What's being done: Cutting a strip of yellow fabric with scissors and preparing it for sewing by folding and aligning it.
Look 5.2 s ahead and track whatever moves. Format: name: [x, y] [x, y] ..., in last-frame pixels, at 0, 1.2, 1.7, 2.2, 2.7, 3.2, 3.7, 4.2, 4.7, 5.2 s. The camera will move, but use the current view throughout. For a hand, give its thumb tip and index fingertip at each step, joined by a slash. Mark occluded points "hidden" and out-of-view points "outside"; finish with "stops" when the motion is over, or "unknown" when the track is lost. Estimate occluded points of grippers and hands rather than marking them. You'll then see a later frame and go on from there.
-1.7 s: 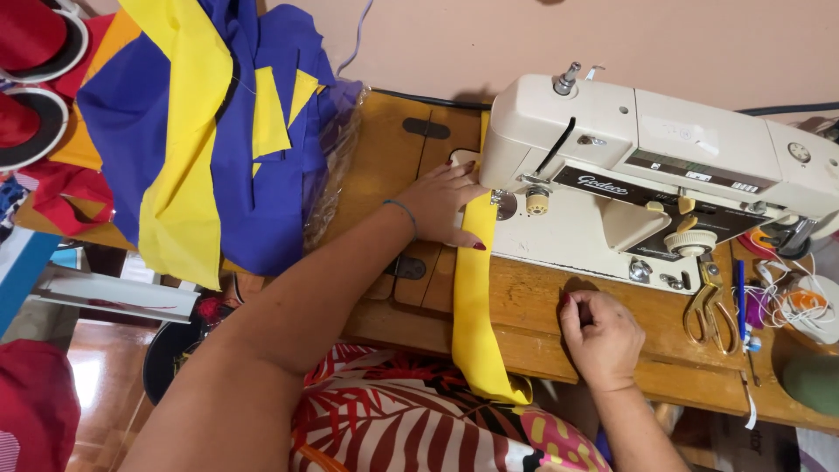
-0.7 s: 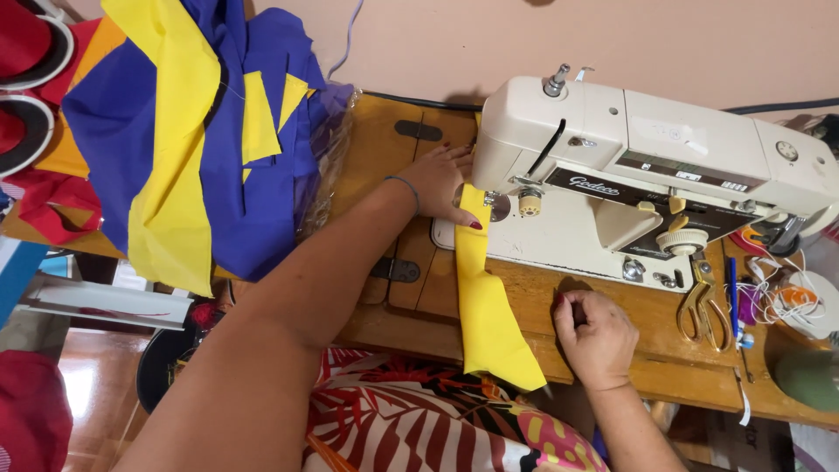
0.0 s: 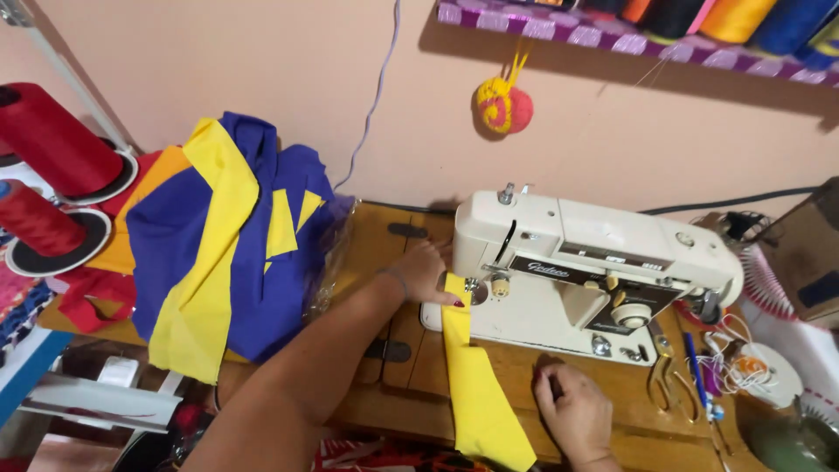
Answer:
left hand: [460, 307]/[447, 278] [444, 379]/[450, 340] [447, 396]/[455, 406] [447, 392]/[451, 395] [462, 397]/[464, 406] [462, 404]/[462, 408] [458, 403]/[458, 407] [455, 413]/[451, 422] [451, 359]/[451, 319] [447, 364]/[450, 325]
right hand: [543, 378]/[544, 380] [466, 421]/[465, 413] [445, 433]/[447, 432] [450, 447]/[447, 441] [446, 453]/[442, 458] [448, 457]/[440, 460] [458, 464]/[450, 466] [457, 404]/[452, 394] stops

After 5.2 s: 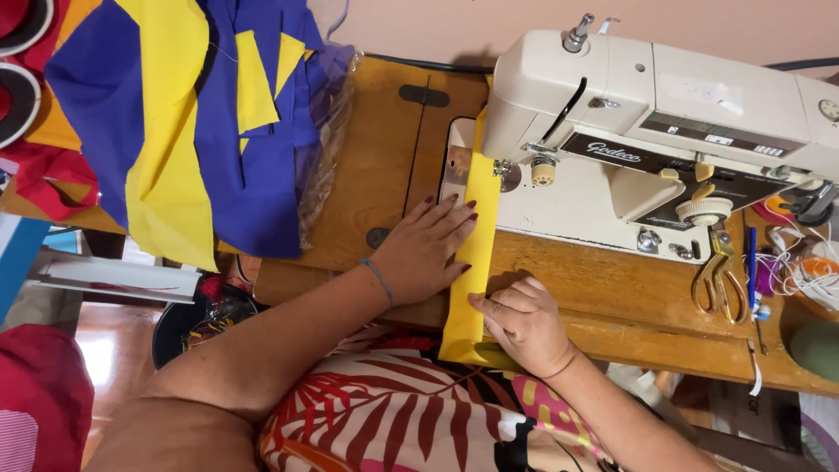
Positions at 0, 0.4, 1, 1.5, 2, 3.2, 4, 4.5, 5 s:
left hand: [469, 265]/[474, 220] [472, 287]/[480, 221] [469, 290]/[477, 213] [471, 276]/[478, 202] [473, 267]/[482, 195] [479, 235]/[485, 165] [484, 213]/[492, 142] [485, 200]/[496, 135] [487, 186]/[496, 128]
right hand: [479, 304]/[470, 299] [478, 306]/[470, 303] [552, 293]/[552, 281] [539, 293]/[542, 283] [536, 294]/[541, 286] stops

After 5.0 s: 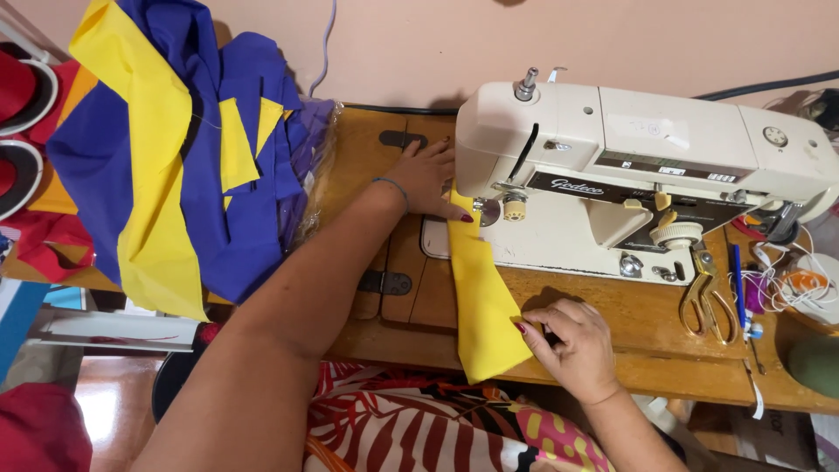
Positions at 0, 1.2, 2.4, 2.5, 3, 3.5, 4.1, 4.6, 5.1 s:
long folded yellow fabric strip: [473, 267] [471, 273] [461, 279] stops
left hand: [469, 220]/[475, 163] [476, 386]/[479, 306] [424, 344]/[425, 325] [432, 352]/[436, 344] [464, 375]/[449, 376] [455, 377]/[457, 377] [457, 381]/[456, 381] [460, 382]/[456, 384] [451, 324]/[432, 327]
right hand: [519, 327]/[525, 320] [483, 336]/[492, 331] [453, 360]/[453, 362] [453, 362]/[455, 365] [464, 380]/[461, 367] [466, 388]/[462, 369] [476, 387]/[467, 371] [469, 368]/[463, 372] [462, 371]/[461, 376]

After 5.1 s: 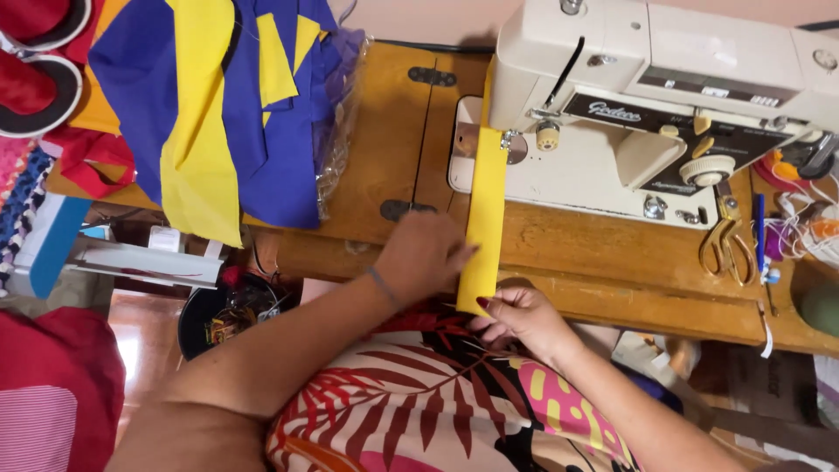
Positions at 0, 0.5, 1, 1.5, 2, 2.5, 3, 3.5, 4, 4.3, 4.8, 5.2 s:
left hand: [473, 252]/[454, 256] [485, 202]/[464, 217] [481, 199]/[466, 211] [480, 199]/[463, 210] [478, 201]/[459, 209] [474, 205]/[469, 195] [491, 240]/[495, 194] [486, 248]/[494, 196] [487, 221]/[491, 189] [471, 222]/[493, 193] [475, 221]/[488, 193] [486, 213]/[490, 185]

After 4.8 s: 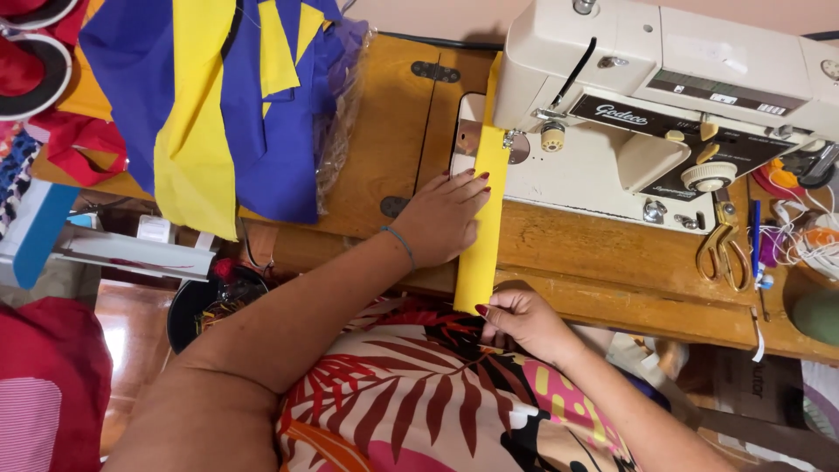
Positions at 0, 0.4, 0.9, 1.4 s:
left hand: [477, 219]/[490, 192] [488, 212]/[492, 183] [484, 212]/[492, 179] [484, 203]/[497, 176]

